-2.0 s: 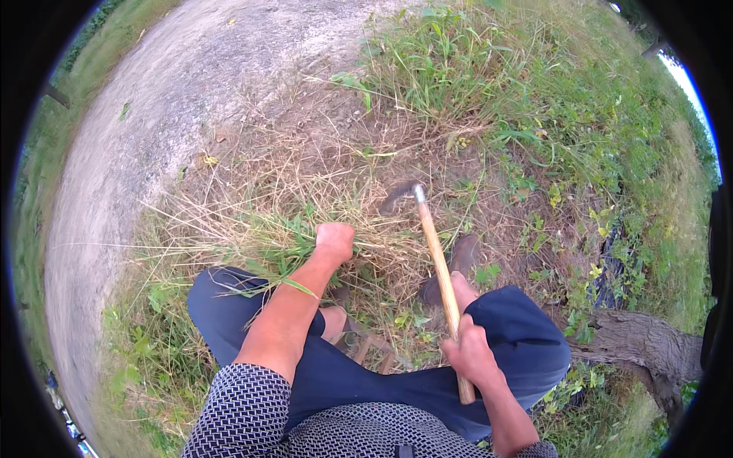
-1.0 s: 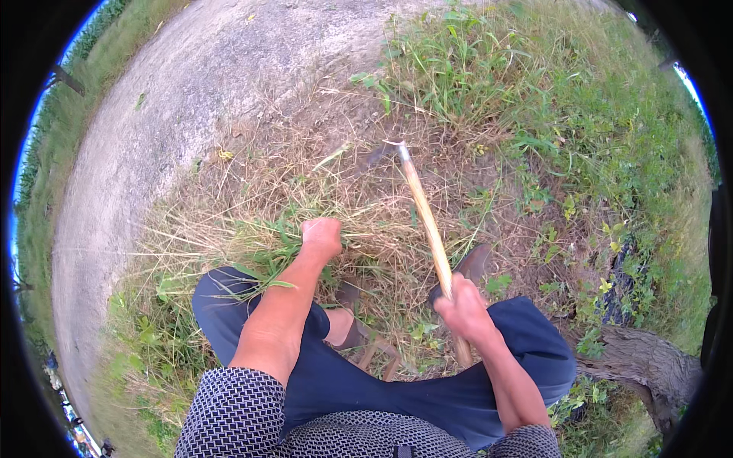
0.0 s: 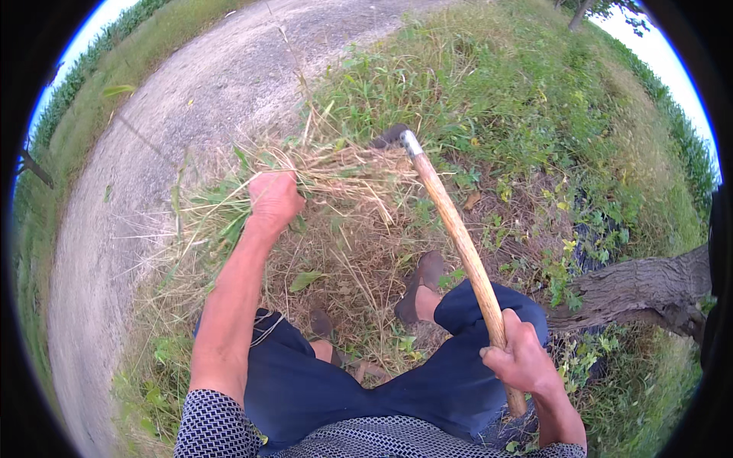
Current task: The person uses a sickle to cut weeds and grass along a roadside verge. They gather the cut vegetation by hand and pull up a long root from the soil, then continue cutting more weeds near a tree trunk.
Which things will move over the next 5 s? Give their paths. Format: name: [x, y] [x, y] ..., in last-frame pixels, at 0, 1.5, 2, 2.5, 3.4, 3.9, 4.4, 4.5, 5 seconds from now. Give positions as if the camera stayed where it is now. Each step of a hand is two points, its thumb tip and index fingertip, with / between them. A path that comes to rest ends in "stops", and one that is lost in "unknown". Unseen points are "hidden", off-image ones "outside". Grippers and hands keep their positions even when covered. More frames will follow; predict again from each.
wooden-handled sickle: [464, 246] [441, 201] [467, 200] [411, 172] [396, 196] [445, 197] [443, 211] [448, 205] [432, 201]
bundle of cut grass and weeds: [281, 183] [346, 169] [350, 169] [350, 162] [345, 155] [353, 150] stops
left hand: [291, 195]/[285, 187] [362, 180]/[368, 171] [362, 188]/[369, 181] [370, 176]/[374, 168] [348, 160]/[352, 149] [351, 152]/[352, 146] stops
right hand: [486, 353]/[503, 338] [419, 220]/[420, 221] [443, 215]/[448, 219] [403, 207]/[406, 209] [400, 234]/[408, 233] [417, 221]/[420, 223] [422, 233]/[425, 237] [426, 229]/[429, 234] [416, 228]/[419, 232]

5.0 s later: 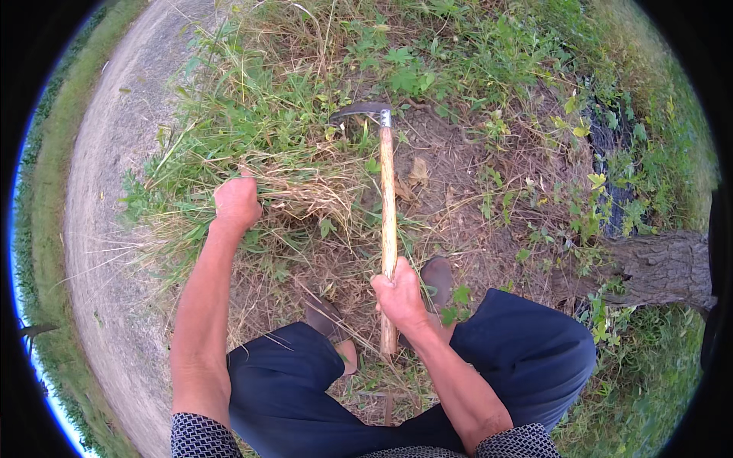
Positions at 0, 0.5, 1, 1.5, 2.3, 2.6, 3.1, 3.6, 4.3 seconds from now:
wooden-handled sickle: [388, 218] [369, 217] [373, 251] [427, 314] [327, 317] [398, 211] [361, 192] [345, 185] [283, 290]
bundle of cut grass and weeds: [246, 187] [236, 188] [247, 196] [238, 229] [223, 292] [223, 270] [221, 255] [228, 249] [214, 258]
left hand: [247, 199]/[242, 183] [247, 197]/[243, 156] [268, 217]/[281, 176] [259, 247]/[263, 197] [225, 304]/[223, 291] [227, 277]/[226, 262] [230, 269]/[232, 255] [237, 265]/[235, 261] [236, 282]/[237, 277]
right hand: [377, 278]/[385, 274] [363, 270]/[370, 266] [356, 278]/[361, 276] [412, 370]/[418, 370] [351, 376]/[357, 367] [371, 265]/[375, 264] [345, 252]/[350, 251] [333, 241]/[338, 237] [303, 325]/[310, 319]

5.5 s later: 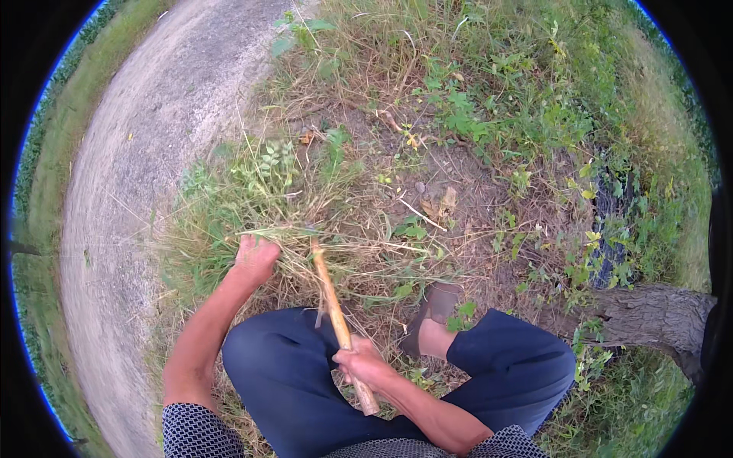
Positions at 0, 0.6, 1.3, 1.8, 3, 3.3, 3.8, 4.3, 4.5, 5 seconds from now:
wooden-handled sickle: [334, 309] [426, 234] [446, 246] [381, 287] [340, 301] [346, 309] [350, 303] [333, 351] [313, 407] outside
bundle of cut grass and weeds: [258, 229] [264, 225] [265, 229] [268, 232] [252, 213] [257, 215] [257, 214] [189, 193] [122, 208] hidden
left hand: [267, 257]/[275, 239] [268, 253]/[274, 238] [268, 255]/[272, 241] [269, 256]/[276, 242] [273, 245]/[282, 222] [281, 244]/[289, 224] [277, 250]/[281, 234] [190, 211]/[196, 200] [113, 221]/[116, 204] unknown
right hand: [334, 356]/[339, 353] [396, 264]/[402, 268] [412, 274]/[417, 279] [373, 342]/[378, 339] [351, 355]/[354, 348] [359, 362]/[363, 357] [355, 346]/[362, 344] [355, 423]/[350, 407] outside/[345, 451] outside

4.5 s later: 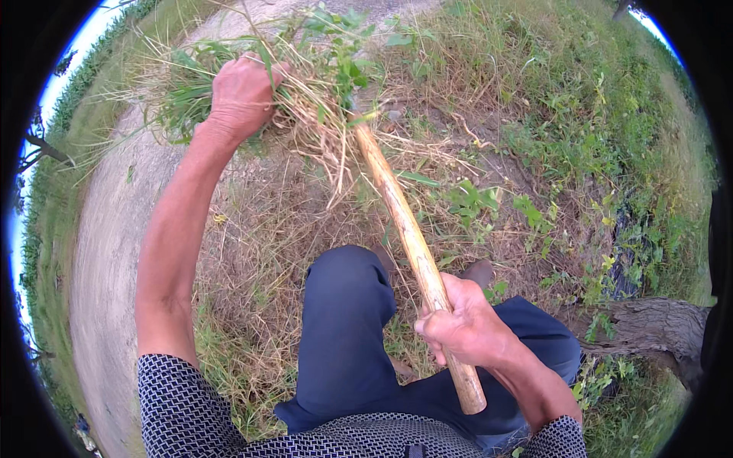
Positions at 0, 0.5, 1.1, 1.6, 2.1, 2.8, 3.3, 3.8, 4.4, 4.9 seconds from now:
wooden-handled sickle: [415, 246] [188, 391] [249, 420] [262, 371] [246, 372] [258, 345] [353, 318] [466, 294] [512, 190] [491, 207]
bundle of cut grass and weeds: [261, 89] [50, 270] [184, 414] [187, 397] stops
right hand: [419, 324]/[422, 312] outside/[246, 431] [286, 450]/[292, 443] [309, 418]/[312, 414] [301, 421]/[303, 416] [297, 410]/[303, 405] [365, 389]/[374, 382] [443, 335]/[452, 335] [496, 195]/[499, 198] [475, 223]/[478, 227]

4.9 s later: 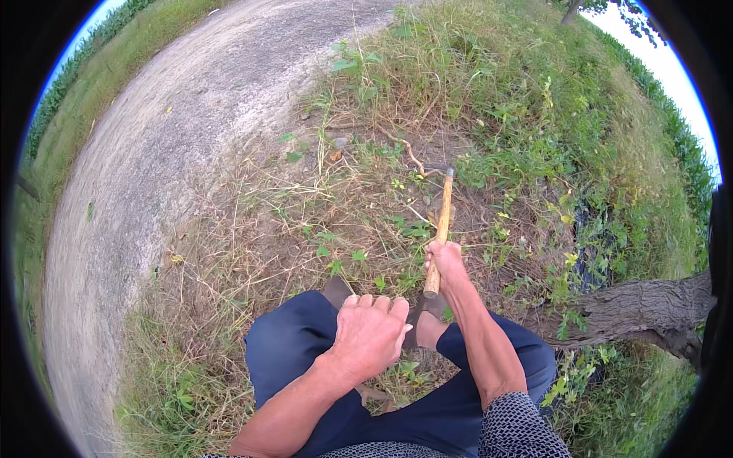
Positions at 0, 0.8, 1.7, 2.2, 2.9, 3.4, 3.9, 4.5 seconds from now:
wooden-handled sickle: [442, 227] [442, 293] [419, 319] [502, 286] [465, 329] [421, 357] [400, 369] [400, 374]
long twisted root: [427, 173] [435, 200] [404, 225] [389, 193] [300, 163] [314, 135] [350, 131] [399, 151]
left hand: [405, 328]/[394, 314] [393, 301]/[382, 296] [434, 283]/[431, 289] [405, 259]/[406, 267] [301, 381]/[319, 393] [279, 351]/[306, 367] [296, 310]/[318, 328] [352, 320]/[360, 327]
right hand: [427, 244]/[430, 247] [426, 350]/[433, 347] [410, 375]/[417, 370] [472, 351]/[476, 347] [457, 364]/[458, 370] [412, 385]/[413, 387] [387, 405]/[396, 410] [455, 325]/[470, 316]

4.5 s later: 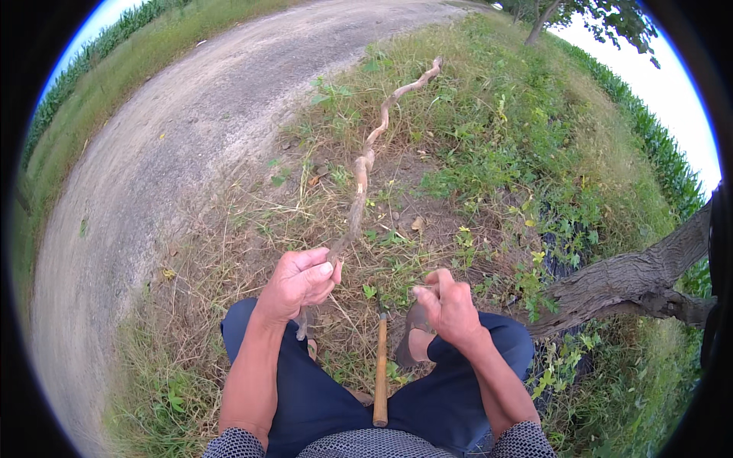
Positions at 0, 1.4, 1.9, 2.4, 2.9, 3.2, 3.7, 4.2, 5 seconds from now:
long twisted root: [365, 160] [484, 212] [474, 221] [453, 228] [453, 227] [444, 230] [434, 216] [416, 243] [409, 257]
left hand: [331, 266]/[337, 278] [351, 291]/[350, 280] [369, 257]/[364, 240] [376, 228]/[373, 214] [409, 242]/[410, 212] [411, 241]/[410, 219] [382, 231]/[380, 224] [353, 247]/[353, 244] [347, 246]/[345, 241]
right hand: [418, 290]/[431, 284] [547, 173]/[544, 173] [522, 180]/[520, 178] [517, 190]/[514, 191] [487, 193]/[486, 193] [488, 196]/[486, 196] [464, 209]/[463, 204] [492, 209]/[510, 210] [492, 214]/[499, 217]

